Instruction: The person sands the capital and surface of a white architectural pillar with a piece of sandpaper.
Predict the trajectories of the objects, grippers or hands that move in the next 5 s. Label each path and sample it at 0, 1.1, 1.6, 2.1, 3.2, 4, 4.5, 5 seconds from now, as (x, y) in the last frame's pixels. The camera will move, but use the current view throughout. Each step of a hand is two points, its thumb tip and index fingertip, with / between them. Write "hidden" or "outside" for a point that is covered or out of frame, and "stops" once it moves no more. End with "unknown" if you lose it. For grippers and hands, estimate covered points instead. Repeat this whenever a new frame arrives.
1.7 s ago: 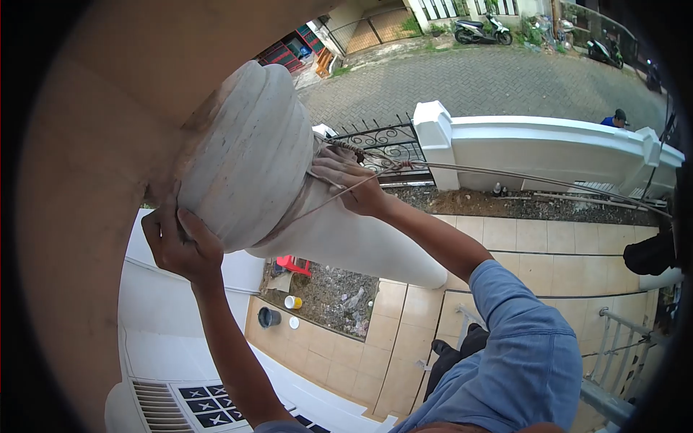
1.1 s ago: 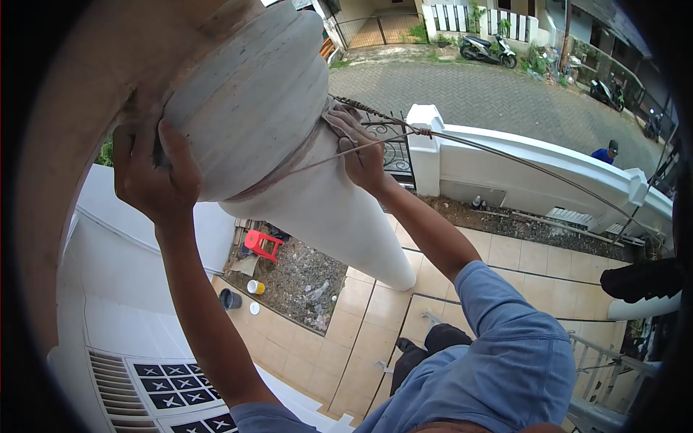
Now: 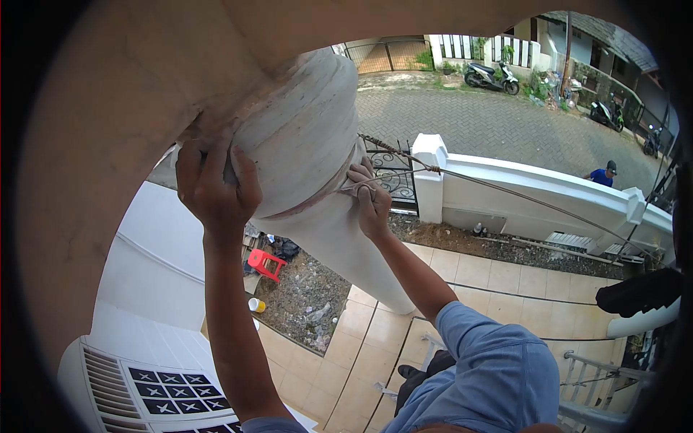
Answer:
folded piece of sandpaper: (362, 167) (365, 162) (348, 203) (300, 225) hidden (269, 241) (255, 227) (262, 227)
left hand: (235, 151)/(228, 131) (233, 153)/(227, 124) (236, 155)/(229, 131) (238, 153)/(230, 133) (227, 157)/(219, 138) (226, 157)/(218, 147) (237, 155)/(225, 146) (238, 148)/(231, 135)
right hand: (357, 187)/(349, 174) (367, 174)/(357, 163) (331, 222)/(325, 212) (288, 251)/(275, 242) (266, 246)/(258, 238) (258, 242)/(249, 233) (263, 244)/(261, 237) (257, 216)/(247, 224)

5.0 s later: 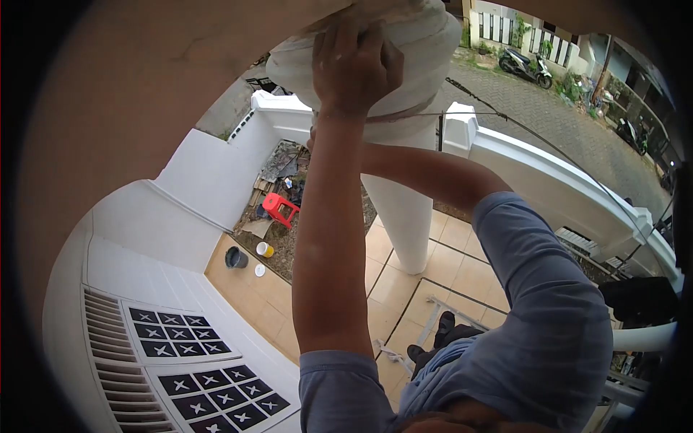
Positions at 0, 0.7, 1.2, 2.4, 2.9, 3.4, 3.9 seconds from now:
folded piece of sandpaper: (341, 137) (356, 136) (398, 135) (423, 143) (434, 130) (448, 116) (441, 121)
left hand: (383, 43)/(379, 31) (380, 42)/(381, 28) (376, 42)/(378, 24) (377, 33)/(360, 16) (363, 29)/(354, 13) (347, 23)/(341, 6) (367, 22)/outside
right hand: (340, 125)/(332, 129) (360, 150)/(354, 140) (400, 156)/(387, 146) (418, 155)/(417, 144) (430, 142)/(435, 124) (440, 123)/(441, 109) (431, 129)/(430, 118)

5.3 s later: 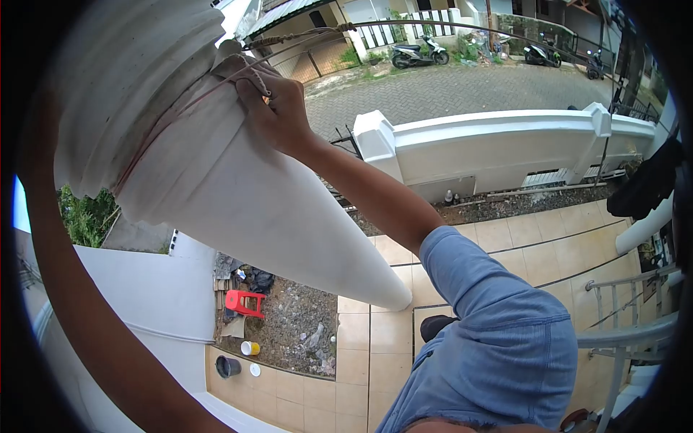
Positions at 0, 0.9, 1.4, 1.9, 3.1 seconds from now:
folded piece of sandpaper: (243, 69) (225, 101) (214, 124) (249, 60) (211, 269)

